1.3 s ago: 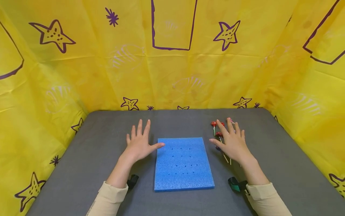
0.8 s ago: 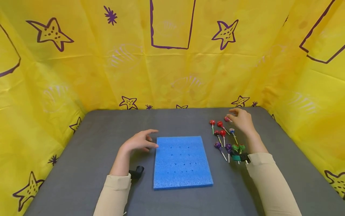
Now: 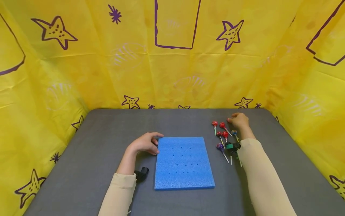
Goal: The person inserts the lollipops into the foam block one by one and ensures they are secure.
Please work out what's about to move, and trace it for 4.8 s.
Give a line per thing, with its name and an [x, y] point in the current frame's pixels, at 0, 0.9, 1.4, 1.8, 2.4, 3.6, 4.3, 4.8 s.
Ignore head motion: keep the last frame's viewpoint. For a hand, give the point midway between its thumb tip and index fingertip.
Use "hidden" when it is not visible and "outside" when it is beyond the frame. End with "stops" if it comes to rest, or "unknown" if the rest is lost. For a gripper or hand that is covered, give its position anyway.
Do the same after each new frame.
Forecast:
pink-wrapped lollipop: [229, 121] [229, 121] [228, 122] [229, 122] [220, 112] [192, 121] [176, 132] [176, 137]
right hand: [230, 118] [228, 120] [228, 122] [228, 121] [221, 109] [193, 118] [176, 132] [174, 136]

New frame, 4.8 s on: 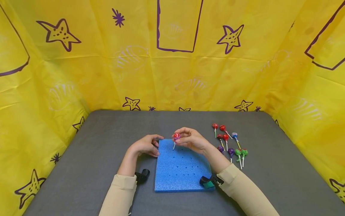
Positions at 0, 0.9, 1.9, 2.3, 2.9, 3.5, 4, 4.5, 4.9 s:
right hand: [175, 138] [174, 142] [172, 141] [172, 140] [187, 127] [213, 113] [221, 118] [220, 124] [220, 126]

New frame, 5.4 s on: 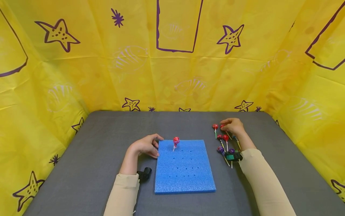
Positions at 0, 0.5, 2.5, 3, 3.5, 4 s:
red lollipop with white stick: [223, 128] [222, 126] [196, 130] [189, 135] [187, 138] [186, 140]
right hand: [220, 126] [219, 124] [193, 130] [186, 135] [184, 138] [182, 140]

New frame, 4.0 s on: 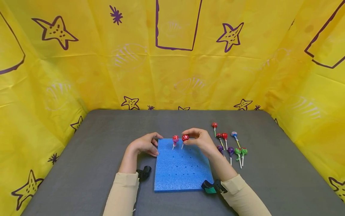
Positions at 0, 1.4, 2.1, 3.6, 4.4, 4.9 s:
right hand: [182, 139] [181, 139] [188, 133] [214, 120] [212, 124] [212, 124]

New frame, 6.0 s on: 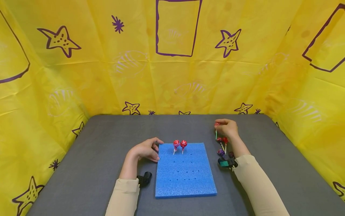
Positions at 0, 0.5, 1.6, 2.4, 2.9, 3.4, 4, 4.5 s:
red lollipop with green stick: [217, 127] [215, 123] [202, 128] [197, 136] [194, 139] [194, 141] [193, 145] [192, 145]
right hand: [215, 124] [212, 120] [199, 127] [193, 135] [192, 138] [190, 140] [189, 144] [189, 145]

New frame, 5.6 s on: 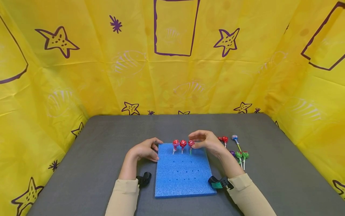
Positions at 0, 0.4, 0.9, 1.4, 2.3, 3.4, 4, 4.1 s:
blue lollipop with yellow stick: [235, 139] [235, 139] [235, 139] [235, 139] [236, 139] [236, 138] [237, 131] [236, 129]
right hand: [189, 142] [195, 136] [217, 127] [230, 127] [233, 134] [233, 136] [234, 128] [233, 126]

